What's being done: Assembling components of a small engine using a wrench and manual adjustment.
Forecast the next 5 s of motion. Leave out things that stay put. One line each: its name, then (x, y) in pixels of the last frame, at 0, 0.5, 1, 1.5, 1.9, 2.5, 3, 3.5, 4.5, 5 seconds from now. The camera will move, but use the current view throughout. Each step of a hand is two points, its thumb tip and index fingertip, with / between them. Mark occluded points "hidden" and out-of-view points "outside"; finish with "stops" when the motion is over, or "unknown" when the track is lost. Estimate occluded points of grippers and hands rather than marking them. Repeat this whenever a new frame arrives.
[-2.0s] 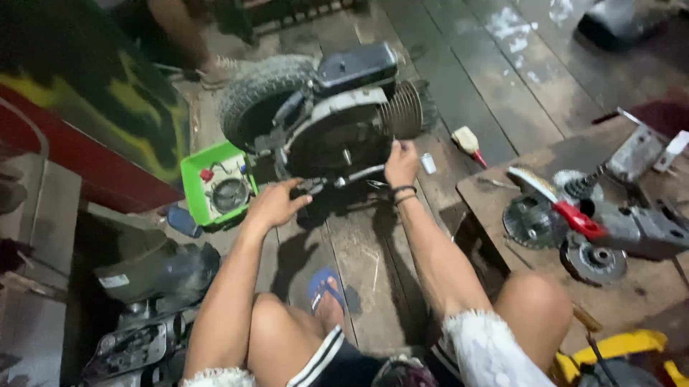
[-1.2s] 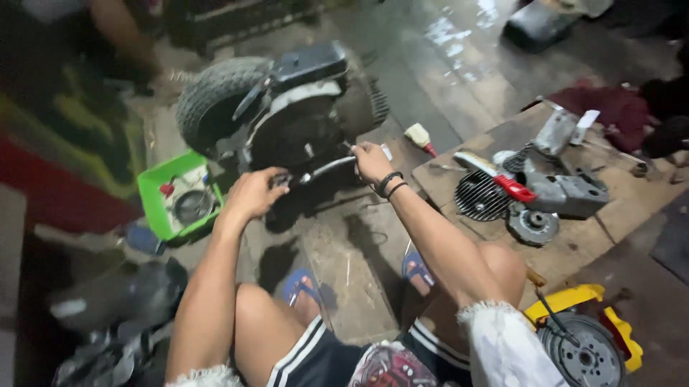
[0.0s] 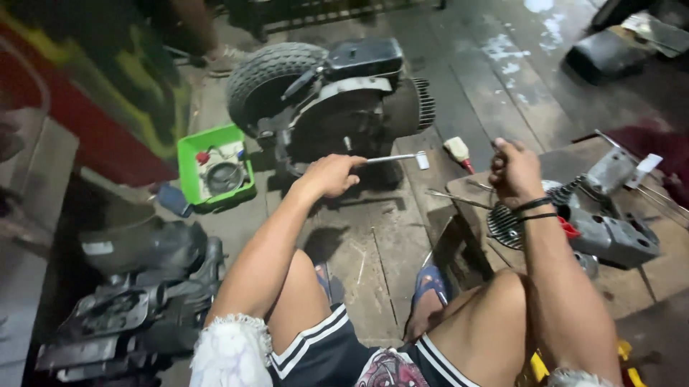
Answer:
thin bent wire cable: (479, 191) (475, 194) (468, 209) (455, 208) (452, 208) (453, 209) (452, 216) (422, 214) (447, 182) (461, 145)
left hand: (354, 182)/(362, 163) (317, 185)/(311, 166) (320, 191)/(314, 170) (319, 188)/(311, 168) (312, 186)/(304, 165) (315, 192)/(306, 172) (316, 194)/(308, 174) (320, 193)/(313, 173) (318, 194)/(313, 170) (313, 187)/(312, 163)
right hand: (498, 138)/(499, 141) (488, 142)/(485, 143) (458, 165)/(457, 168) (448, 168)/(447, 172) (431, 172)/(431, 172) (432, 177)/(438, 180) (437, 179)/(434, 181) (421, 172)/(415, 179) (440, 133)/(445, 129) (404, 115)/(416, 117)

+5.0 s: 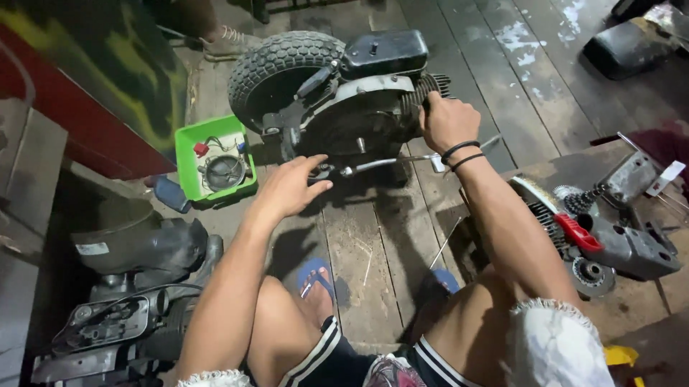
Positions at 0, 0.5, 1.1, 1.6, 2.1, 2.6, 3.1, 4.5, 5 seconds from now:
thin bent wire cable: (484, 145) (436, 174) (440, 165) (446, 165) (482, 135) (476, 139) (480, 133) (476, 160) (417, 156)
right hand: (425, 108)/(437, 110) (425, 108)/(431, 99) (429, 107)/(430, 99) (434, 106)/(425, 99) (432, 89)/(424, 81) (416, 96)/(425, 89) (425, 97)/(418, 96) (419, 107)/(429, 105) (420, 103)/(429, 102)

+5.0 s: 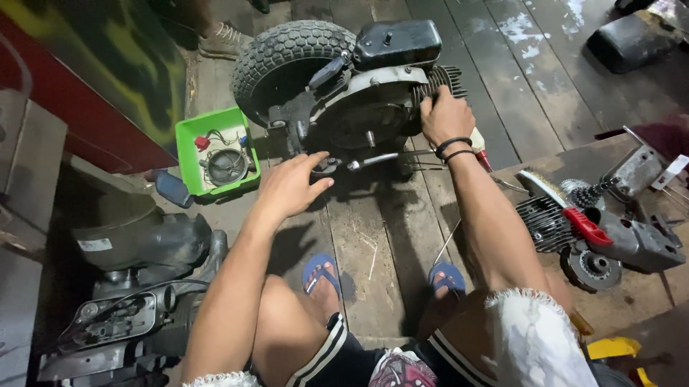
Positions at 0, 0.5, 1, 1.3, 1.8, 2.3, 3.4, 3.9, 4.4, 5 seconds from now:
thin bent wire cable: (424, 154) (418, 163) (421, 161) (409, 170) (422, 175) (430, 160) (439, 175) (432, 181) (438, 176) (445, 184)
right hand: (428, 100)/(437, 99) (429, 102)/(439, 101) (426, 102)/(434, 100) (426, 102)/(430, 106) (425, 111)/(434, 103) (423, 111)/(433, 105) (426, 124)/(436, 117) (422, 137)/(427, 126) (426, 125)/(431, 115) (429, 129)/(435, 126)

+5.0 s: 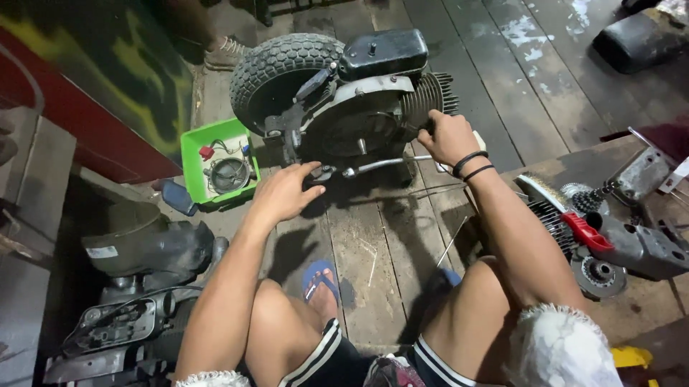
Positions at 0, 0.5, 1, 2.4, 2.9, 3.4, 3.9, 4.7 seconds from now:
thin bent wire cable: (444, 187) (442, 179) (432, 164) (428, 161) (426, 164) (416, 173) (414, 173) (417, 169)
right hand: (426, 132)/(433, 129) (423, 126)/(430, 120) (418, 109)/(427, 106) (414, 118)/(423, 112) (421, 111)/(427, 108) (421, 107)/(424, 104) (418, 111)/(423, 108) (416, 102)/(425, 103)

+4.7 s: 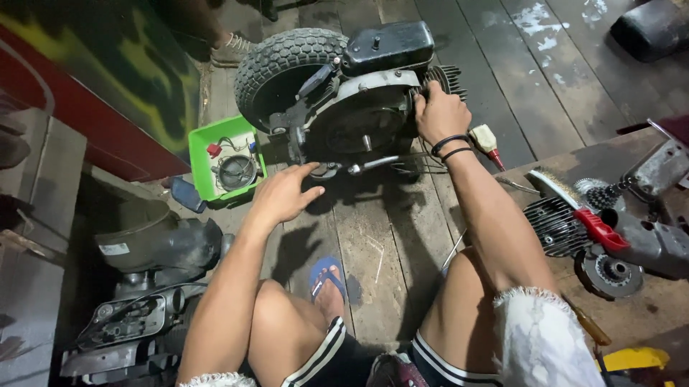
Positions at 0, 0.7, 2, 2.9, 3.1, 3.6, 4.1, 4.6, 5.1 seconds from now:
thin bent wire cable: (422, 164) (424, 161) (422, 160) (425, 182) (427, 176) (448, 195) (415, 193) (425, 204) (462, 218)
left hand: (318, 191)/(315, 167) (318, 190)/(315, 166) (321, 191)/(319, 166) (321, 190)/(319, 164) (319, 190)/(317, 165) (320, 192)/(318, 168) (324, 192)/(323, 168) (327, 189)/(330, 165) (390, 179)/(382, 179)
right hand: (421, 96)/(430, 96) (418, 98)/(429, 91) (417, 113)/(426, 111) (420, 134)/(428, 129) (423, 126)/(431, 125) (426, 148)/(433, 142) (410, 150)/(417, 147) (420, 161)/(429, 157) (468, 186)/(473, 173)

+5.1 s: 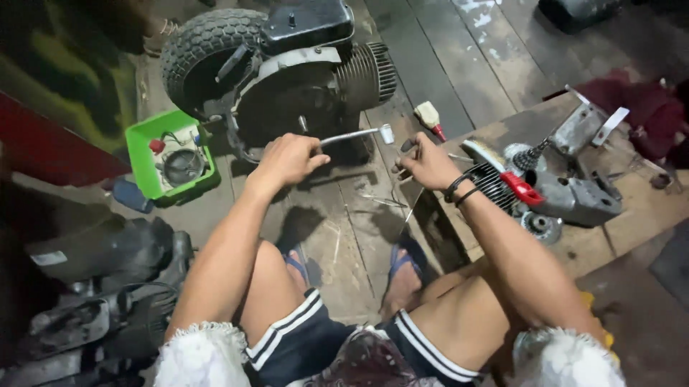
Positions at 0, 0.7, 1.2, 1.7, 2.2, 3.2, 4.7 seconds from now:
thin bent wire cable: (394, 193) (379, 187) (380, 180) (373, 175) (370, 175) (393, 141) (369, 156)
left hand: (321, 161)/(314, 161) (370, 171)/(360, 167) (372, 161)/(364, 160) (350, 143)/(338, 143) (327, 145)/(319, 140) (304, 146)/(301, 129) (294, 146)/(293, 126)
right hand: (397, 163)/(402, 151) (381, 179)/(384, 178) (388, 171)/(386, 175) (375, 157)/(374, 163) (368, 148)/(354, 149) (395, 95)/(390, 103) (361, 114)/(366, 116)

